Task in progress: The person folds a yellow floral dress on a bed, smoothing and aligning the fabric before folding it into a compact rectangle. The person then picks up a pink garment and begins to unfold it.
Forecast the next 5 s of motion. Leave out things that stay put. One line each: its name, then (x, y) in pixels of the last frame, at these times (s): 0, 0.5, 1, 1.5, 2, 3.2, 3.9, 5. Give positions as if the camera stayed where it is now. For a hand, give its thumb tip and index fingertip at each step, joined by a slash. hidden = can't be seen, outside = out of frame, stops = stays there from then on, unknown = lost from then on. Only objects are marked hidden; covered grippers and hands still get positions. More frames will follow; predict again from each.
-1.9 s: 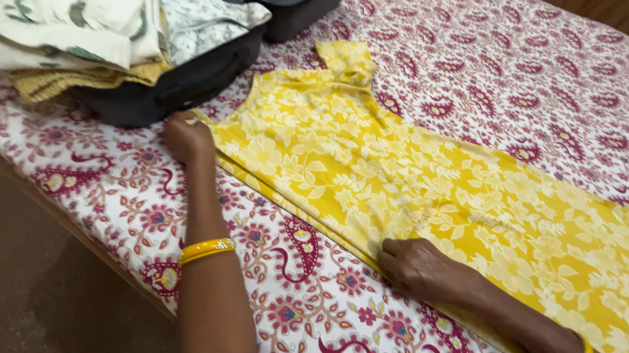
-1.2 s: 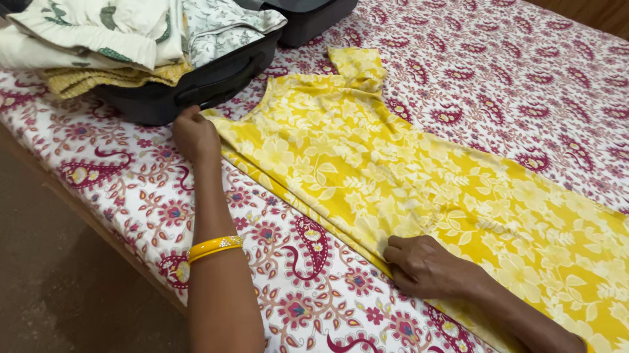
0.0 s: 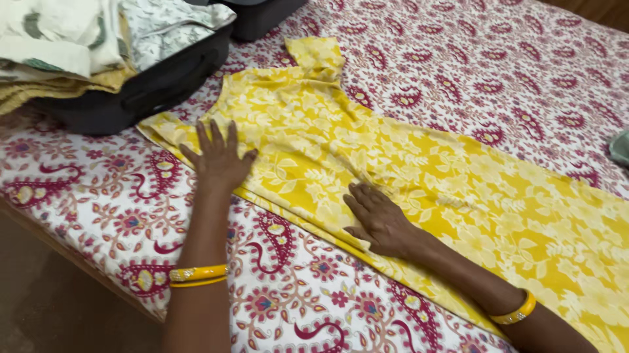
yellow floral dress: (437, 201) (434, 205) (438, 200) (445, 217) (446, 203) (435, 214) (421, 220) (431, 228)
left hand: (254, 151)/(231, 123) (226, 136)/(195, 113) (210, 122)/(177, 98) (380, 230)/(368, 193) (502, 297)/(486, 250) (550, 179)/(538, 146) (543, 174)/(548, 168) (559, 251)/(560, 248)
right hand: (348, 228)/(348, 193) (362, 244)/(357, 207) (359, 240)/(355, 204) (384, 230)/(387, 207) (565, 314)/(566, 284) outside outside outside

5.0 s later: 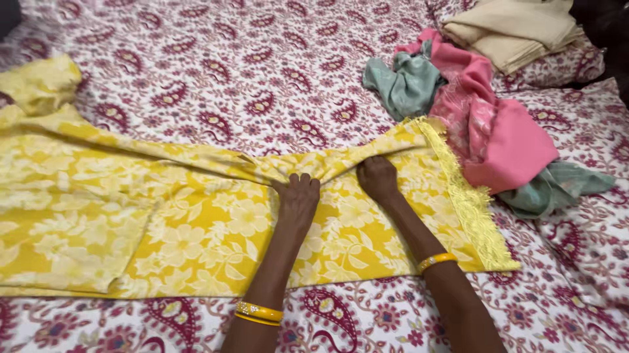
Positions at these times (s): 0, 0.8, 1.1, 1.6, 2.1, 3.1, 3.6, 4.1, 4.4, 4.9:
yellow floral dress: (211, 216) (212, 230) (213, 230) (203, 226) (201, 235) (208, 241) (203, 235) (196, 244) (198, 250) (198, 242)
left hand: (309, 192)/(310, 189) (301, 196)/(307, 190) (297, 195)/(305, 188) (262, 175)/(265, 175) (252, 233)/(257, 229) (281, 259)/(282, 253) (287, 252)/(285, 249) (280, 255)/(282, 249) (278, 256)/(280, 250) (270, 258)/(273, 251)
right hand: (362, 166)/(363, 161) (365, 183)/(368, 181) (431, 165)/(433, 162) (460, 177)/(459, 171) (480, 236)/(475, 232) (404, 252)/(402, 250) (408, 257)/(415, 258) (345, 255)/(347, 253) (352, 253)/(352, 250) (419, 263)/(416, 257)

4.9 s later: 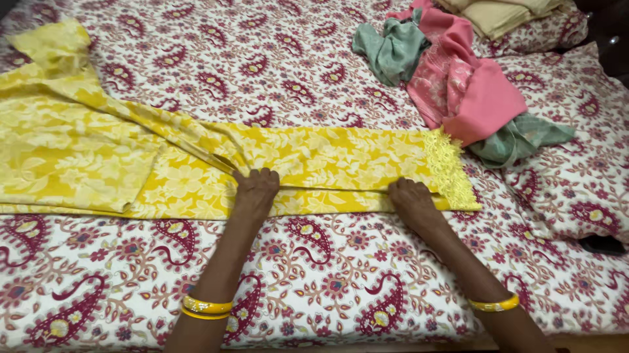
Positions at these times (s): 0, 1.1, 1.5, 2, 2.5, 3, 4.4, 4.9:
yellow floral dress: (204, 169) (212, 168) (210, 170) (208, 167) (214, 163) (251, 172) (224, 168) (240, 171)
left hand: (267, 186)/(269, 181) (321, 192)/(320, 163) (313, 192)/(313, 164) (315, 190)/(313, 162) (323, 192)/(320, 166) (208, 172)/(206, 159) (128, 161)/(114, 142) (155, 115)/(130, 115)
right hand: (398, 195)/(395, 191) (429, 153)/(435, 146) (415, 199)/(417, 183) (450, 186)/(441, 172) (405, 188)/(405, 172) (296, 172)/(297, 167) (198, 131)/(211, 133) (201, 150)/(206, 148)

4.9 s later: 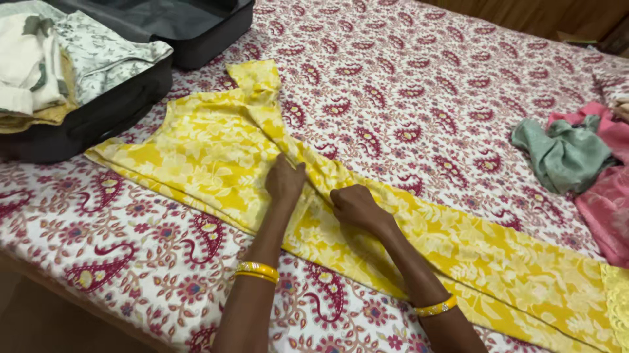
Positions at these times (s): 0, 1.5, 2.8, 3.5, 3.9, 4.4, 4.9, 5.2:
yellow floral dress: (366, 235) (347, 233) (351, 229) (353, 233) (354, 236) (355, 236) (356, 231) (351, 234)
left hand: (305, 163)/(284, 158) (248, 175)/(240, 175) (279, 150)/(282, 151) (302, 161)/(301, 157) (302, 160)/(304, 163) (297, 159)/(299, 159) (297, 161)/(298, 160) (293, 163)/(293, 156)
right hand: (336, 205)/(340, 205) (371, 197)/(367, 191) (425, 197)/(425, 195) (422, 196)/(421, 192) (399, 197)/(400, 196) (414, 191)/(419, 195) (421, 201)/(423, 199) (490, 217)/(493, 220)

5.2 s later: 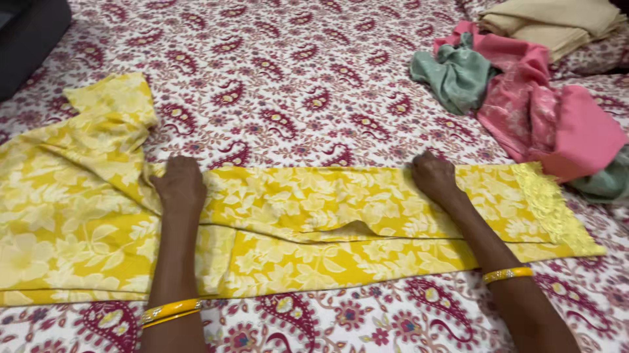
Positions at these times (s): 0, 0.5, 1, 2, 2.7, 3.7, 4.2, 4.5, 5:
yellow floral dress: (287, 230) (283, 228) (259, 218) (231, 213) (235, 224) (255, 223) (249, 226) (254, 215) (261, 214)
left hand: (194, 175)/(190, 167) (195, 198)/(180, 173) (170, 203)/(158, 183) (80, 212)/(50, 199) (32, 252)/(24, 254) outside outside (30, 189)/(25, 173) (20, 183)/(7, 171)
right hand: (412, 165)/(415, 167) (394, 189)/(390, 174) (355, 174)/(352, 168) outside (112, 242)/(102, 208) (116, 237)/(106, 207) (123, 236)/(114, 212) (121, 232)/(108, 210) (115, 232)/(105, 211)

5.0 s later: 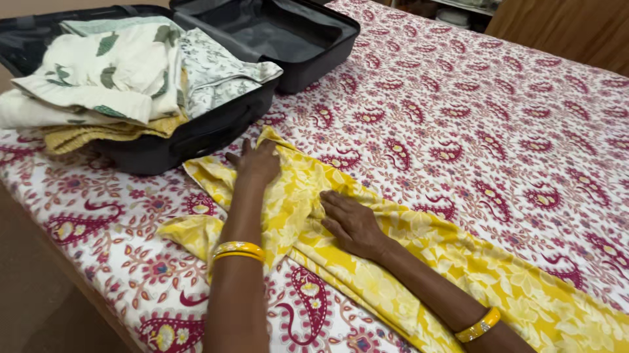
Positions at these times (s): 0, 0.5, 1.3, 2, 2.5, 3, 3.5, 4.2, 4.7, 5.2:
yellow floral dress: (442, 275) (456, 286) (456, 290) (461, 292) (458, 292) (465, 289) (474, 314) (486, 319) (484, 316) (472, 325)
left hand: (275, 157)/(270, 146) (264, 150)/(275, 134) (266, 137)/(270, 125) (261, 130)/(256, 125) (290, 155)/(285, 151) (287, 162)/(267, 142) (336, 173)/(336, 166) (325, 171)/(328, 174) (324, 219)/(324, 203) (288, 208)/(291, 205)
right hand: (325, 225)/(324, 205) (327, 220)/(326, 209) (329, 222)/(326, 209) (328, 220)/(326, 208) (325, 222)/(323, 208) (325, 224)/(323, 208) (396, 189)/(399, 192) (445, 226)/(454, 231) (448, 229)/(456, 232) (473, 303)/(476, 303)

